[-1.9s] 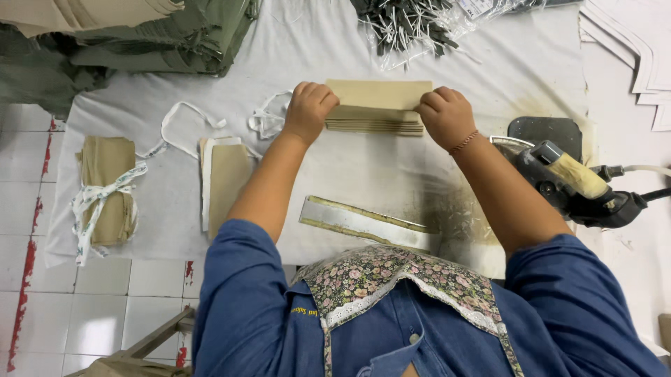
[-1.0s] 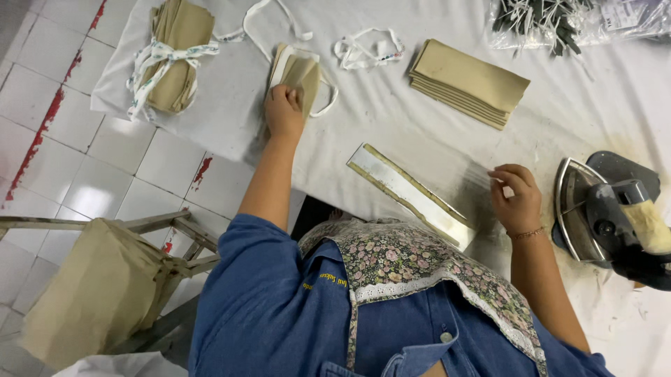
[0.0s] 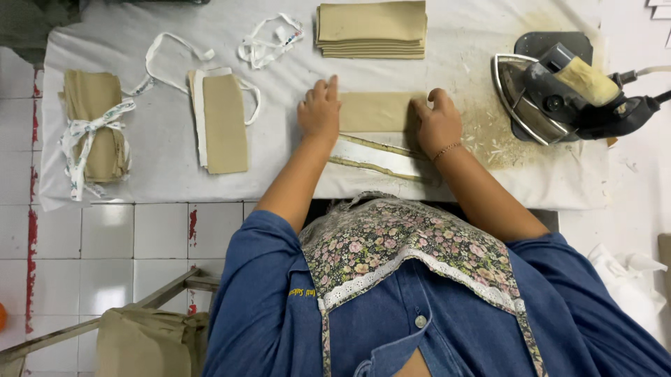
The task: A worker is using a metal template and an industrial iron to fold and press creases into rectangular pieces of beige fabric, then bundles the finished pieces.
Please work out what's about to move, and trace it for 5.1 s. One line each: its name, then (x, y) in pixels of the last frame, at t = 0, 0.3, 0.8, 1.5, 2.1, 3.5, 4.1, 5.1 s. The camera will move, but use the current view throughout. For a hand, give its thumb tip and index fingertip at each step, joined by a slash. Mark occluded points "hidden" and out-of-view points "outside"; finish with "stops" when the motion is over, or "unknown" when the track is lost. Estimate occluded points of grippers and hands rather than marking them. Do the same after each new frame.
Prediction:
beige fabric rectangle: (224, 124) (224, 124) (212, 114) (385, 154) (376, 112) (378, 110) hidden hidden
beige fabric rectangle: hidden hidden hidden (225, 116) (225, 116) (348, 138) (368, 116) (374, 101)
left hand: (339, 109)/(334, 86) (317, 114)/(304, 100) (192, 126)/(195, 128) (344, 166)/(347, 158) (337, 122)/(339, 113) (343, 159)/(337, 150) (331, 121)/(327, 117) (332, 125)/(334, 114)
right hand: (424, 117)/(418, 109) (416, 134)/(419, 109) (430, 125)/(426, 118) (425, 142)/(427, 129) (416, 121)/(411, 113) (398, 124)/(371, 134) (417, 126)/(416, 109) (422, 119)/(417, 110)

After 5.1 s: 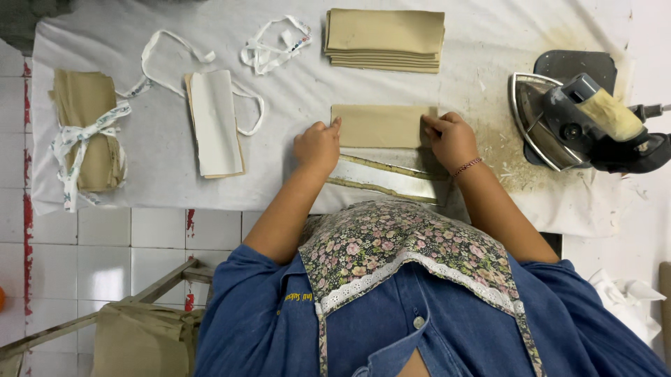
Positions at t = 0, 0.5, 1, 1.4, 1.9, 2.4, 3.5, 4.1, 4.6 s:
beige fabric rectangle: (383, 126) (382, 124) (382, 124) (382, 124) (382, 124) (394, 115) (424, 107) (399, 119) (400, 117)
long metal template strip: (381, 179) (375, 177) (375, 147) (375, 130) (377, 130) (378, 129) (384, 128) (369, 188) (369, 188)
left hand: (336, 140)/(339, 129) (312, 155)/(303, 149) (299, 148)/(293, 145) (310, 130)/(302, 130) (311, 132)/(303, 130) (358, 116)/(364, 112) (388, 149)/(397, 117) (385, 154)/(387, 149) (387, 150)/(387, 150)
right hand: (430, 136)/(426, 126) (445, 172)/(444, 159) (452, 163)/(452, 149) (446, 135)/(448, 125) (447, 132)/(447, 124) (429, 111)/(423, 110) (439, 148)/(443, 121) (424, 159)/(416, 149) (413, 154)/(418, 152)

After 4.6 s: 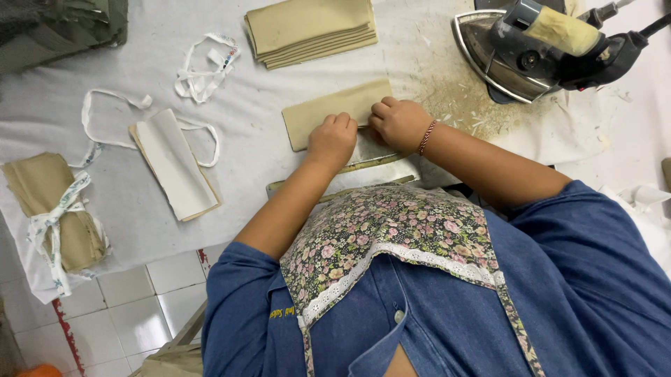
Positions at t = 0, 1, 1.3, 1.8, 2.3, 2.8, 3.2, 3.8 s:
beige fabric rectangle: (338, 108) (330, 117) (316, 116) (316, 116) (316, 116) (316, 116) (316, 116) (342, 106)
long metal template strip: (345, 180) (345, 180) (341, 180) (346, 178) (332, 118) (330, 119) (329, 121) (310, 130)
left hand: (349, 136)/(349, 137) (331, 145)/(322, 122) (291, 195)/(273, 169) (281, 208)/(277, 196) (276, 137)/(260, 129) (274, 137)/(261, 129) (276, 140)/(249, 121) (362, 108)/(346, 110)
right hand: (376, 132)/(380, 128) (369, 133)/(364, 98) (414, 168)/(406, 137) (424, 166)/(422, 151) (403, 106)/(403, 88) (404, 107)/(403, 90) (408, 109)/(405, 96) (384, 108)/(380, 104)

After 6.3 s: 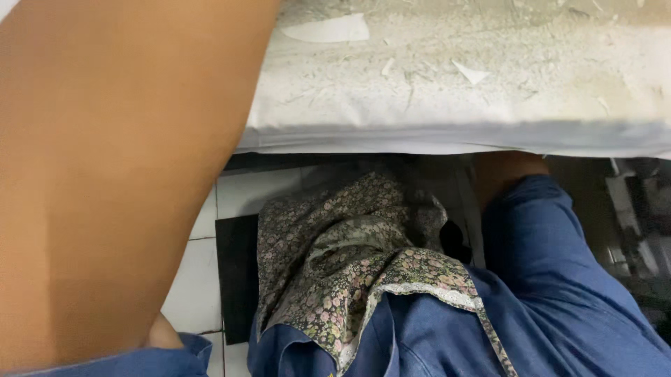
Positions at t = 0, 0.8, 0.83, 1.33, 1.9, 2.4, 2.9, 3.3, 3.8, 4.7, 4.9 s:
right hand: (473, 93)/(457, 64) (467, 369)/(448, 361) (467, 376)/(449, 369) unknown

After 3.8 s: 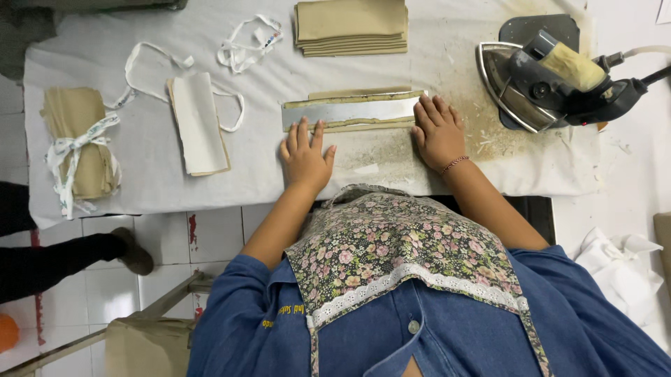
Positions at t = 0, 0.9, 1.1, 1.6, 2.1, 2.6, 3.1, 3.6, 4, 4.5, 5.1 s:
beige fabric rectangle: (359, 93) (379, 90) (383, 85) (378, 87) (355, 92) (341, 119) (341, 119) (341, 119) (341, 119) (341, 119) (360, 114)
long metal template strip: (354, 111) (354, 111) (354, 111) (354, 111) (354, 111) (354, 111) (354, 111) (354, 111) (354, 111) (361, 130) (348, 158)
industrial steam iron: (545, 84) (545, 84) (545, 84) (533, 80) (413, 81) (392, 87) (370, 94) (345, 102) (426, 107) (535, 87) (536, 83)
left hand: (335, 153)/(321, 130) (373, 107)/(367, 109) (377, 105)/(372, 109) (364, 114)/(377, 105) (347, 104)/(354, 101) (328, 105)/(329, 107) (305, 116)/(312, 113) (315, 133)/(305, 101) (318, 134)/(318, 114) (353, 158)/(354, 141) (323, 113)/(322, 106)
right hand: (415, 134)/(417, 111) (409, 109)/(404, 105) (413, 104)/(410, 102) (508, 67)/(547, 56) (393, 85)/(418, 66) (367, 91)/(392, 73) (343, 101)/(366, 80) (311, 106)/(342, 88) (396, 92)/(429, 83) (515, 66)/(555, 56) (392, 107)/(392, 100)

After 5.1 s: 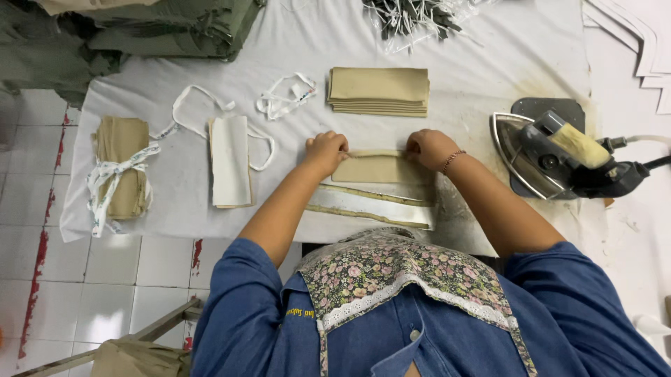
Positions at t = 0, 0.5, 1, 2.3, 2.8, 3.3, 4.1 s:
beige fabric rectangle: (382, 167) (377, 61) (375, 86) stops
white and tan paper pieces: (231, 161) (231, 161) (231, 161) (244, 144) (212, 140) (262, 157) (410, 164)
tan paper rectangle: hidden hidden hidden hidden (252, 170) (259, 156) (412, 171)
left hand: (346, 161)/(346, 154) (339, 76)/(337, 86) (261, 110)/(261, 103) (246, 165)/(228, 166) (205, 159)/(208, 158) (258, 191)/(259, 180) (368, 225)/(361, 184)
right hand: (411, 161)/(411, 155) (416, 85)/(420, 89) (435, 137)/(423, 129) unknown

